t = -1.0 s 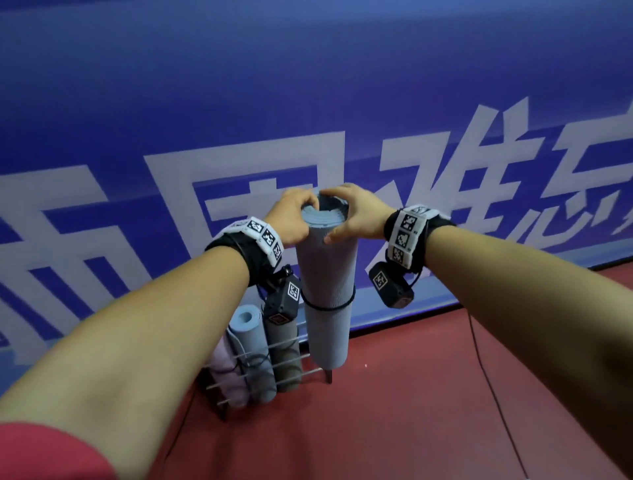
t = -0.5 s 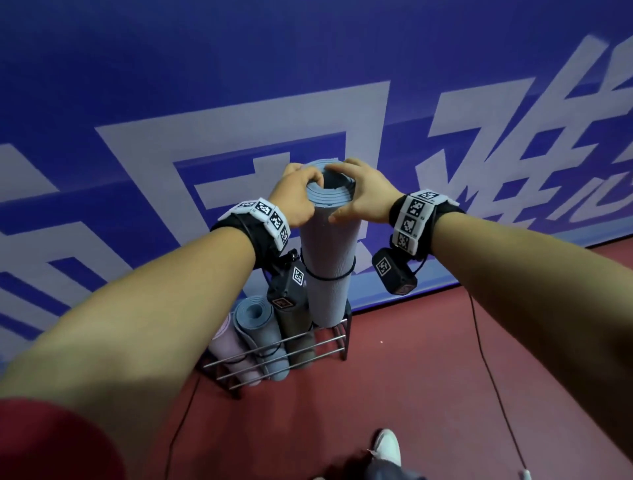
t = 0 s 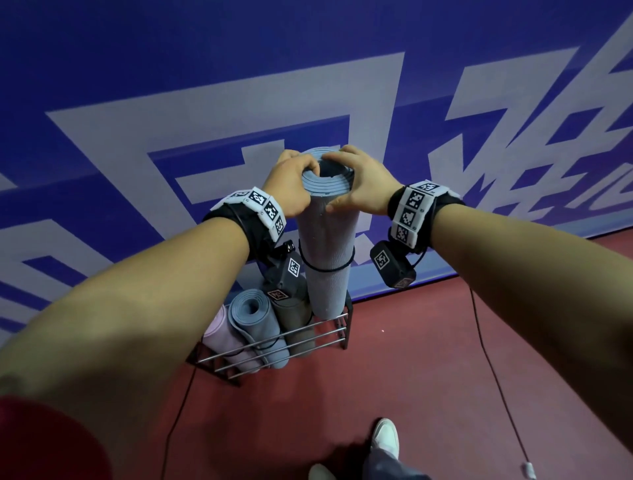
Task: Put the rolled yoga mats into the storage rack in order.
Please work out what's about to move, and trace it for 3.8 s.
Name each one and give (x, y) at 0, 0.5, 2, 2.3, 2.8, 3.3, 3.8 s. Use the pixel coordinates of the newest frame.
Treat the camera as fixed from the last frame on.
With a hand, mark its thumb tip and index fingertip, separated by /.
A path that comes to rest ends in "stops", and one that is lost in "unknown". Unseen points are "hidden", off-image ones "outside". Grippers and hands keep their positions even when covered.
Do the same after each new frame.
light blue rolled yoga mat with black band: (327, 240) (334, 234) (330, 258) (327, 263) (329, 269) stops
left hand: (303, 193)/(317, 179) (312, 188)/(326, 176) (316, 253)/(324, 232) (317, 268)/(321, 251) (327, 275)/(323, 259) stops
right hand: (326, 210)/(327, 159) (335, 205)/(337, 159) (332, 269)/(329, 227) (329, 281)/(327, 243) (330, 285)/(330, 253) (327, 286)/(329, 255) (324, 284)/(327, 256)

